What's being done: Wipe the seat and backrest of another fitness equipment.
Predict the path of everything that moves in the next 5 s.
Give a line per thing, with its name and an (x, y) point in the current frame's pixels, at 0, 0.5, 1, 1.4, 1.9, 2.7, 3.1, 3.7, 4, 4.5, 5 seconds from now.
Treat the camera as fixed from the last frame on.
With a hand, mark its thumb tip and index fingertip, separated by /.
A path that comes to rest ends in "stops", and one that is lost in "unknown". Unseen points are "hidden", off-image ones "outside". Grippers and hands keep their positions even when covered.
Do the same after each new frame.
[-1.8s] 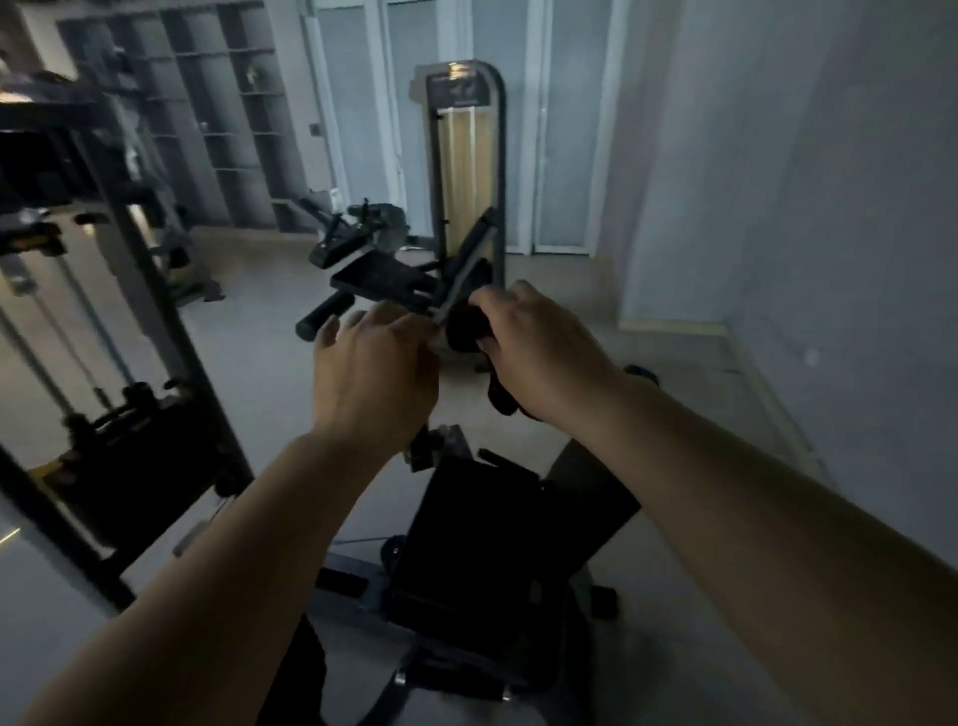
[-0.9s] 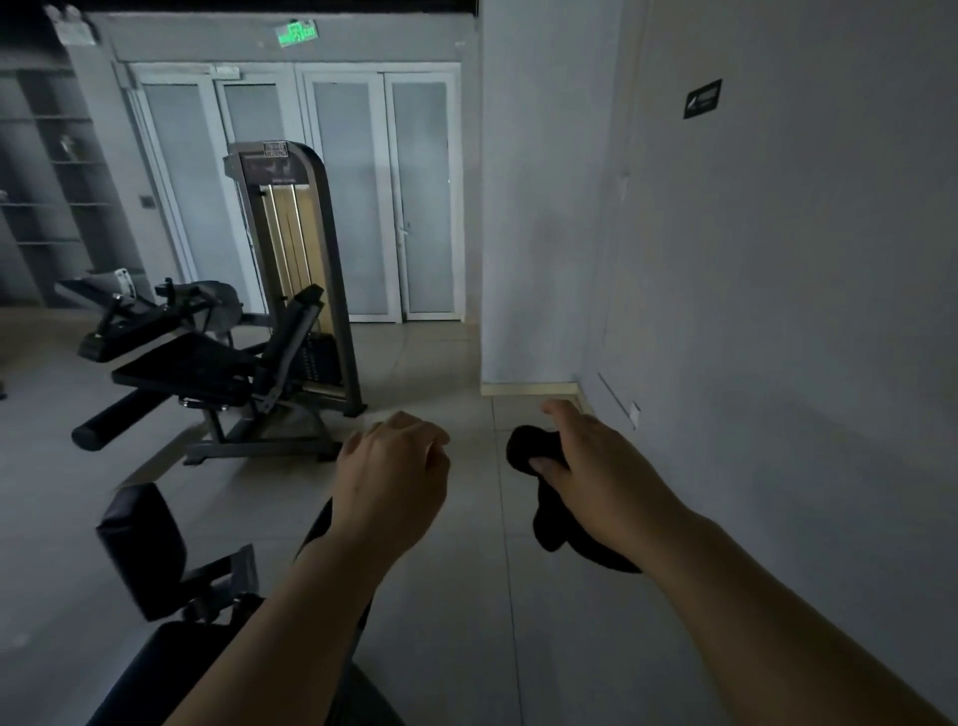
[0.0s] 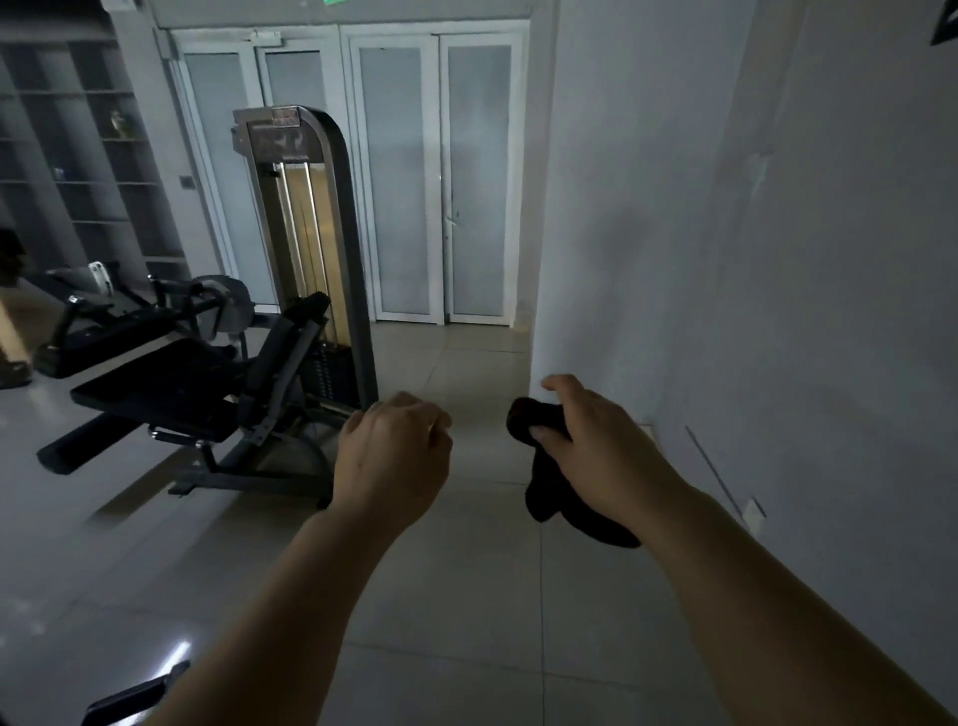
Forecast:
dark brown cleaning cloth: (555, 476) (448, 330) (344, 296) (312, 296) (304, 298) (308, 301) (318, 293) (323, 294) (313, 293) (323, 299) (299, 299)
left hand: (433, 424)/(448, 419) (377, 321)/(388, 329) (296, 283)/(306, 287) (273, 285)/(279, 289) (270, 284)/(276, 289) (288, 309)/(295, 306) stops
right hand: (531, 417)/(540, 379) (430, 300)/(430, 279) (330, 276)/(330, 265) (303, 280)/(300, 273) (301, 285)/(300, 284) (301, 301)/(308, 294) (307, 295)/(318, 290) (312, 296)/(320, 290) (302, 298)/(312, 291) (312, 293)/(321, 290) (291, 305)/(297, 296)

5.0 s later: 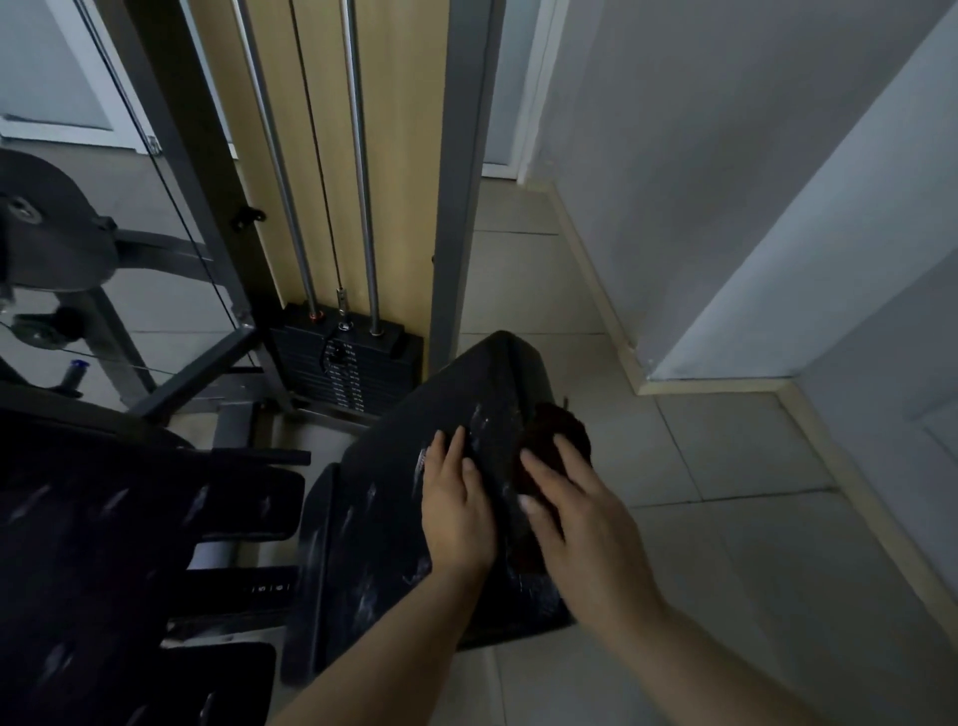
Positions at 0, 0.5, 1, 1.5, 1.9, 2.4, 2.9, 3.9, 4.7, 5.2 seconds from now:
dark brown cleaning cloth: (548, 464) (525, 344) (489, 345) (503, 454) (494, 430) (461, 376) (452, 550) (423, 420) (408, 520) (403, 534)
left hand: (463, 456)/(456, 423) (446, 459)/(434, 428) (415, 499)/(401, 468) (404, 486)/(396, 447) (418, 534)/(401, 503) (407, 546)/(401, 510) (417, 514)/(441, 485) (450, 415)/(432, 380) (443, 542)/(435, 490) (443, 566)/(443, 510)
right hand: (522, 497)/(518, 436) (512, 370)/(507, 356) (475, 389)/(452, 349) (476, 496)/(438, 457) (467, 486)/(432, 460) (446, 438)/(427, 386) (439, 553)/(406, 521) (485, 457)/(496, 393) (497, 458)/(488, 442) (468, 516)/(490, 456)

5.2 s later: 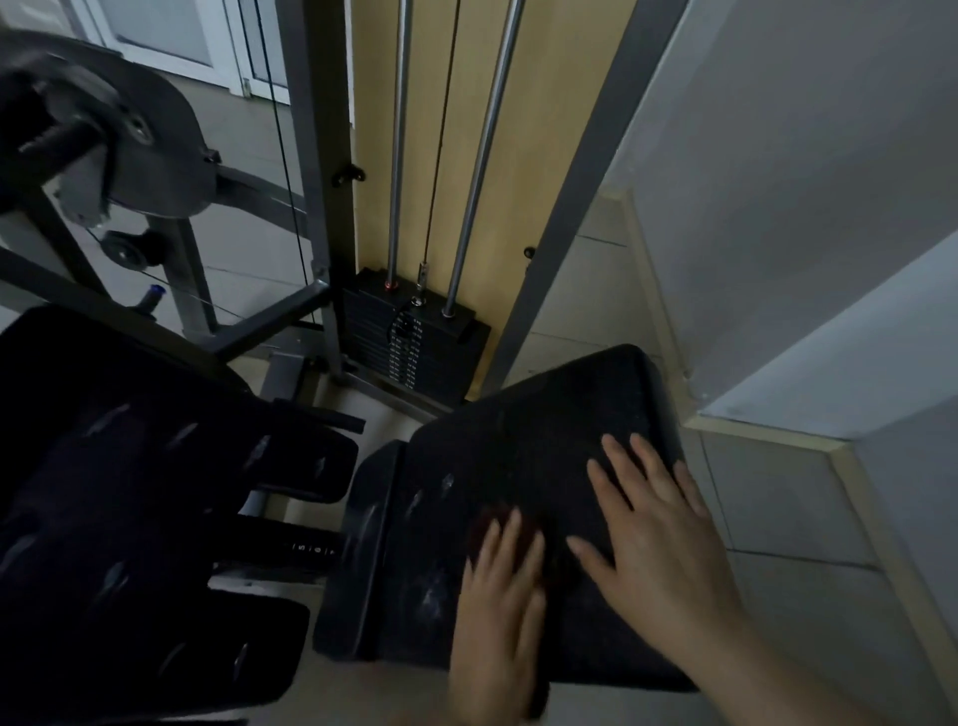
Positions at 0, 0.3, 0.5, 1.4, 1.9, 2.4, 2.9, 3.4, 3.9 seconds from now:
dark brown cleaning cloth: (504, 542) (501, 442) (491, 472) (503, 422) (462, 518) (434, 569) (441, 504) (455, 452) (441, 447)
left hand: (547, 587)/(550, 526) (517, 440)/(520, 405) (520, 498)/(523, 449) (517, 413)/(510, 376) (479, 537)/(476, 485) (456, 618)/(455, 556) (469, 524)/(465, 479) (472, 456)/(470, 423) (447, 449)/(445, 420)
right hand: (575, 538)/(601, 477) (568, 530)/(601, 476) (568, 519)/(600, 467) (571, 514)/(593, 460) (572, 510)/(594, 462) (573, 510)/(596, 461) (556, 510)/(590, 455) (523, 524)/(547, 483) (516, 542)/(528, 527)

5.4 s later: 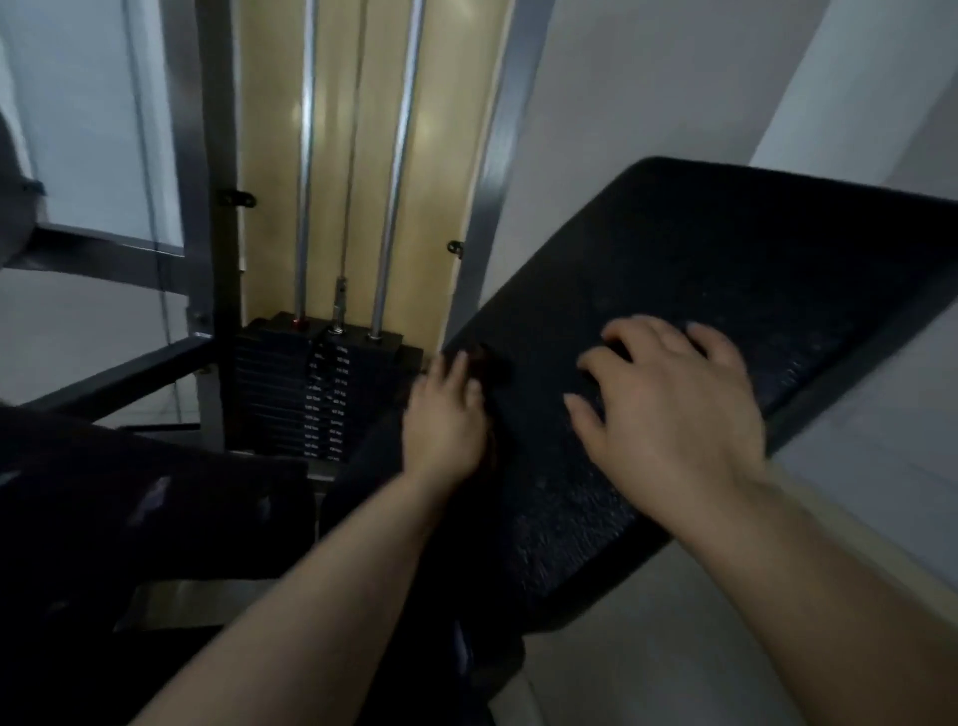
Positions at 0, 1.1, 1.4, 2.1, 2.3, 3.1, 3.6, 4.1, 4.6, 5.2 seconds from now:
dark brown cleaning cloth: (467, 386) (471, 430) (445, 377) (477, 429) (493, 445) (438, 363) (449, 391) (471, 381) (471, 409) (440, 333)
left hand: (469, 373)/(458, 343) (517, 416)/(474, 384) (461, 365)/(445, 352) (530, 413)/(477, 383) (550, 433)/(500, 388) (468, 341)/(442, 344) (485, 374)/(462, 349) (497, 367)/(435, 340) (503, 378)/(467, 373) (450, 301)/(454, 346)
right hand: (578, 399)/(596, 385) (579, 390)/(591, 399) (582, 393)/(591, 405) (577, 385)/(587, 398) (584, 379)/(589, 392) (579, 376)/(588, 396) (572, 386)/(579, 403) (574, 420)/(582, 391) (619, 408)/(591, 356) (538, 376)/(536, 326)

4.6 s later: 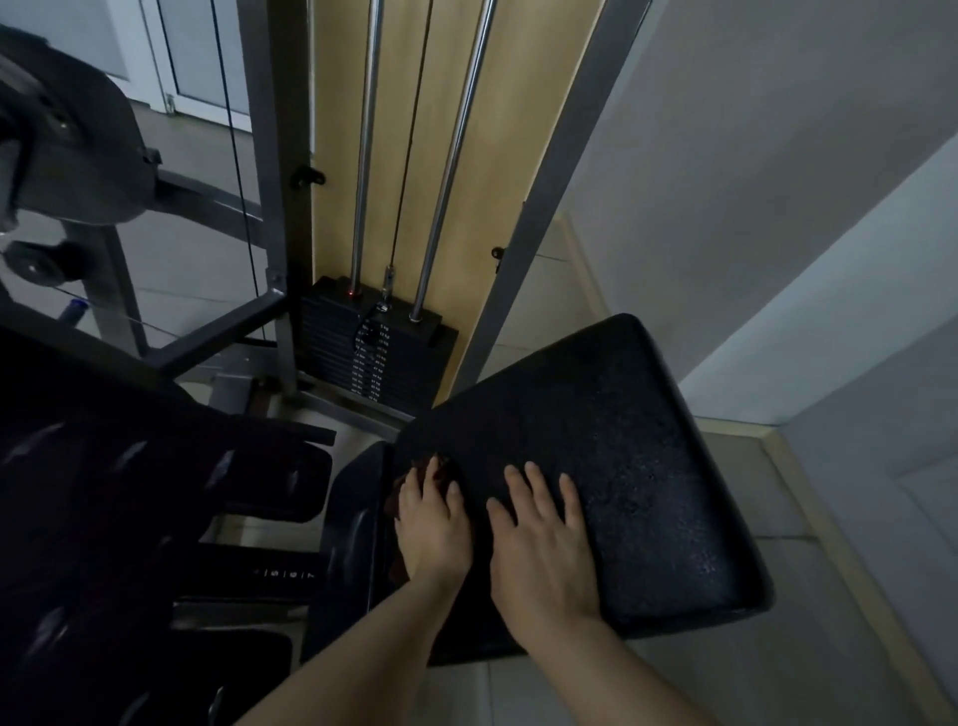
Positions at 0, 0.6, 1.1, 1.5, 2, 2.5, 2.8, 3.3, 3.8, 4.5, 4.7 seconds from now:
dark brown cleaning cloth: (419, 497) (432, 398) (475, 376) (507, 360) (583, 320) (614, 376) (613, 388) (673, 562) (627, 395) (683, 553) (685, 513)
left hand: (448, 481)/(432, 456) (442, 379)/(446, 403) (488, 358)/(490, 387) (548, 328)/(543, 363) (660, 322)/(654, 319) (550, 337)/(543, 317) (552, 343)/(556, 329) (581, 402)/(563, 361) (579, 406)/(564, 364) (578, 439)/(555, 392) (576, 440)/(557, 393)
right hand: (490, 569)/(498, 511) (471, 493)/(488, 443) (494, 469)/(492, 418) (540, 376)/(538, 333) (633, 280)/(621, 267) (575, 342)/(606, 283) (610, 345)/(634, 285) (675, 591)/(707, 487) (610, 361)/(653, 297) (683, 526)/(711, 455) (669, 427)/(699, 386)

